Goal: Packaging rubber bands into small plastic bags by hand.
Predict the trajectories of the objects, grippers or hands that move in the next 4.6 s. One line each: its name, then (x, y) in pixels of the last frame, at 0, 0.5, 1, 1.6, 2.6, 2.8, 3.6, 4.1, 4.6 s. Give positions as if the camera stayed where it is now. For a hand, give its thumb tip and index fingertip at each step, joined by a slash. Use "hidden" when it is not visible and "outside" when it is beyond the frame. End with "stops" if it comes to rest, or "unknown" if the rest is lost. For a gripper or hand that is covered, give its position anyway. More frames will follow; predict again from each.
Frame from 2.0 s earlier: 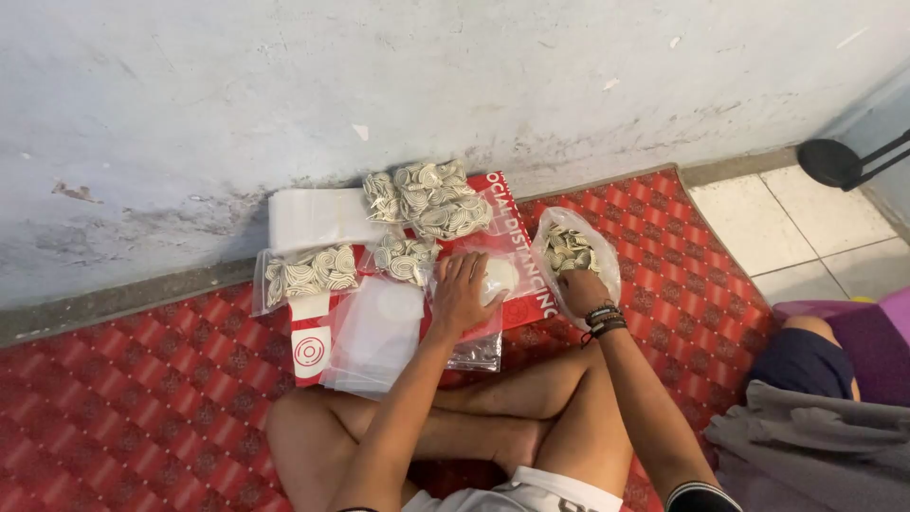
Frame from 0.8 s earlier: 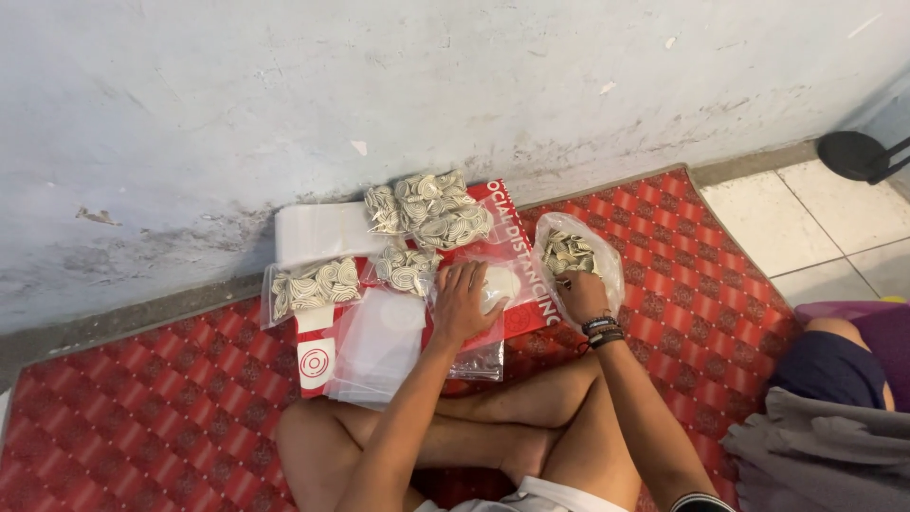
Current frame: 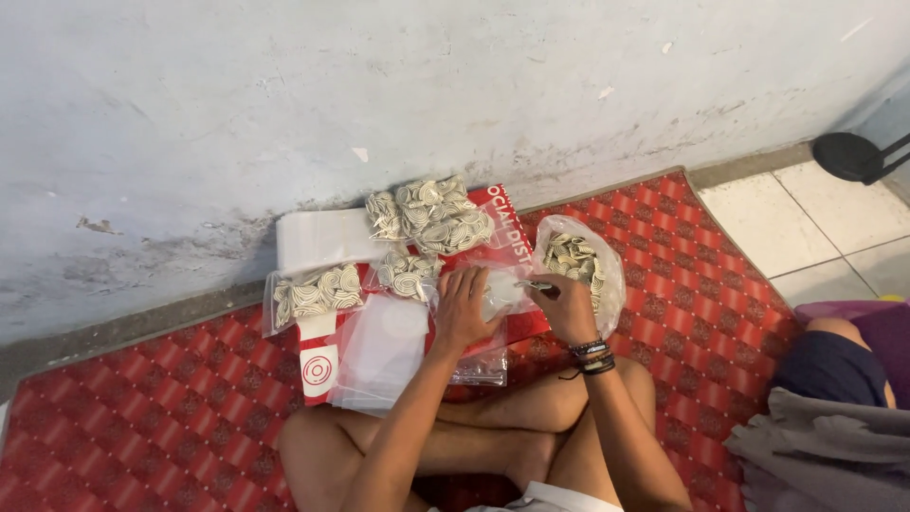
first handful of striped rubber bands: (539, 286) (529, 285) (497, 296) (498, 296) (501, 300) (502, 303) (502, 303) (496, 296) (492, 297)
left hand: (510, 308)/(487, 267) (508, 310)/(488, 269) (513, 310)/(490, 268) (505, 312)/(493, 269) (510, 312)/(496, 272) (512, 317)/(496, 272) (510, 317)/(501, 273) (502, 301)/(483, 258) (492, 301)/(476, 256)
right hand: (533, 294)/(530, 279) (524, 298)/(523, 283) (529, 298)/(512, 285) (518, 291)/(509, 282) (516, 300)/(504, 289) (513, 308)/(493, 295) (507, 321)/(493, 300) (534, 324)/(511, 305) (517, 310)/(507, 279)

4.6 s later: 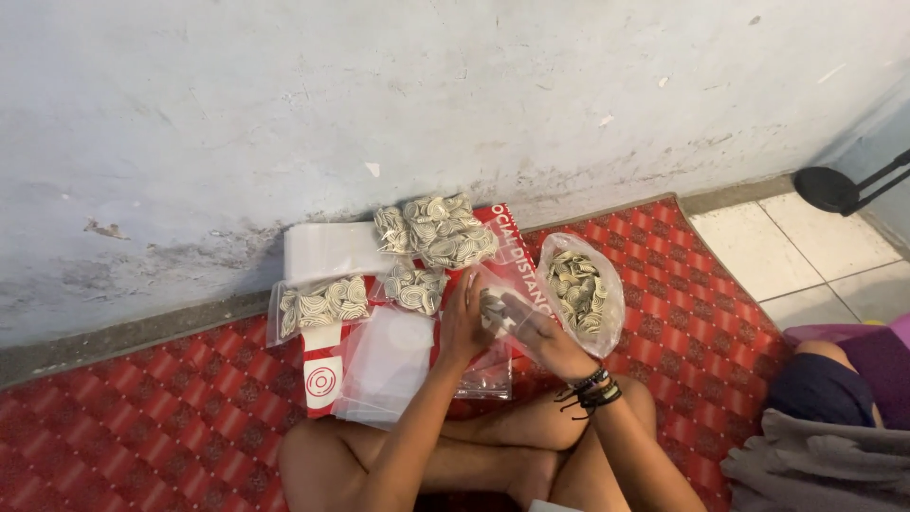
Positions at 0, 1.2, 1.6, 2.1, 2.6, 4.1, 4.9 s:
right hand: (520, 327)/(510, 297) (589, 297)/(583, 291) (568, 319)/(554, 307) (565, 318)/(562, 317) (563, 317)/(552, 302) (559, 304)/(547, 296) (562, 307)/(557, 307)

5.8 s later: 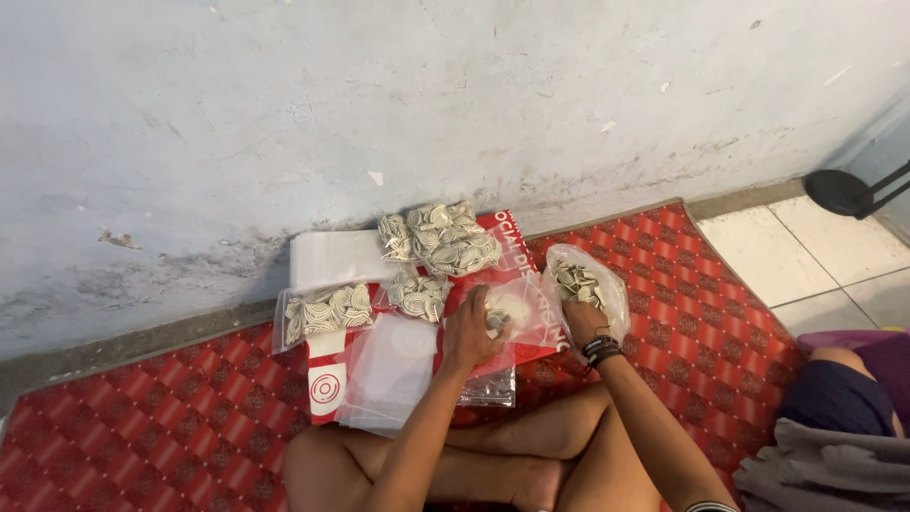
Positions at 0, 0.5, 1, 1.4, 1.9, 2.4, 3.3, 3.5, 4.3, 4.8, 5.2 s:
right hand: (569, 317)/(568, 314) (569, 320)/(569, 317) (570, 320)/(569, 317) (567, 322)/(564, 313) (558, 324)/(555, 311) (552, 309)/(549, 304) (563, 310)/(557, 299) (563, 312)/(558, 305) (569, 322)/(569, 323) (560, 325)/(567, 328) (561, 329)/(568, 329)

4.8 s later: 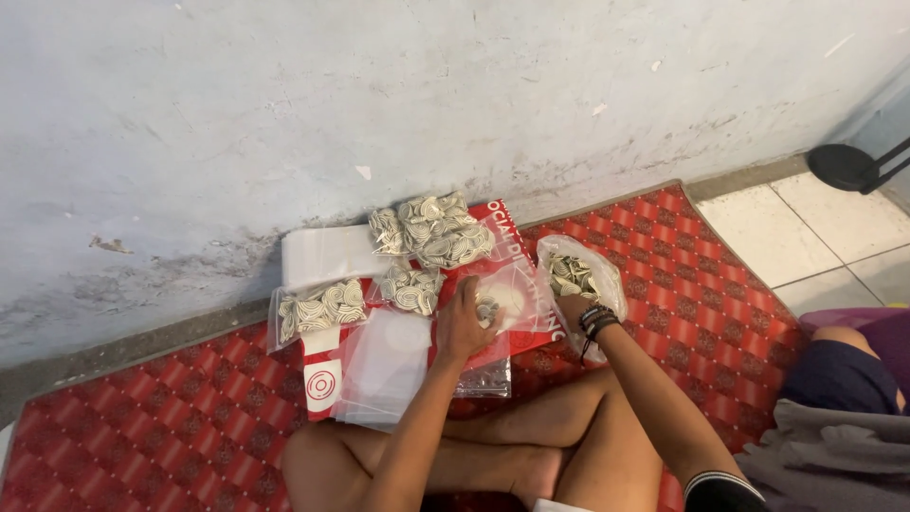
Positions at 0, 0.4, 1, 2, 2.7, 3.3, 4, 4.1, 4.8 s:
second handful of striped rubber bands: hidden hidden hidden hidden hidden hidden (565, 272) (561, 278) (550, 288)
right hand: (557, 311)/(564, 314) (558, 315)/(565, 315) (575, 315)/(571, 310) (572, 318)/(571, 314) (570, 300)/(564, 303) (569, 290)/(565, 283) (546, 274)/(546, 256) (542, 279)/(542, 264) (541, 303)/(539, 280)

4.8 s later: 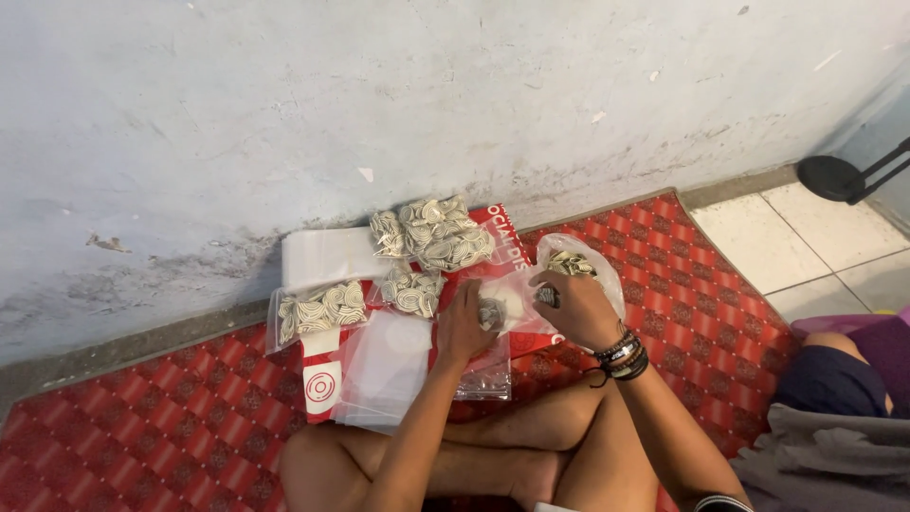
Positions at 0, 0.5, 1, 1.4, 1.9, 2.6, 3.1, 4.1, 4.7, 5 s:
right hand: (538, 309)/(536, 286) (534, 306)/(532, 283) (535, 302)/(534, 280) (539, 300)/(531, 270) (526, 296)/(521, 288) (509, 323)/(497, 307) (495, 324)/(489, 316) (476, 303)/(491, 311) (538, 322)/(520, 320) (589, 261)/(580, 271)

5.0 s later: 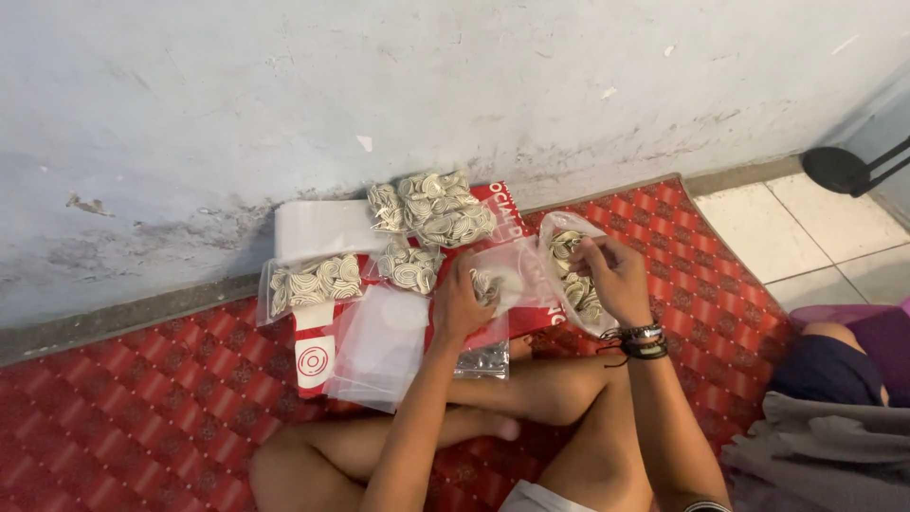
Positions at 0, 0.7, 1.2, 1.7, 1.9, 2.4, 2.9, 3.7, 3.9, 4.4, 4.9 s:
third handful of striped rubber bands: hidden hidden hidden hidden hidden hidden hidden hidden (581, 269) (573, 253) (555, 255)
right hand: (587, 240)/(577, 252) (566, 289)/(558, 286) (569, 286)/(562, 285) (565, 281)/(562, 277) (566, 279)/(567, 273) (564, 280)/(567, 280) (567, 280)/(565, 275) (572, 284)/(572, 280) (578, 270)/(579, 266) (555, 246)/(555, 235) (543, 267)/(547, 230)

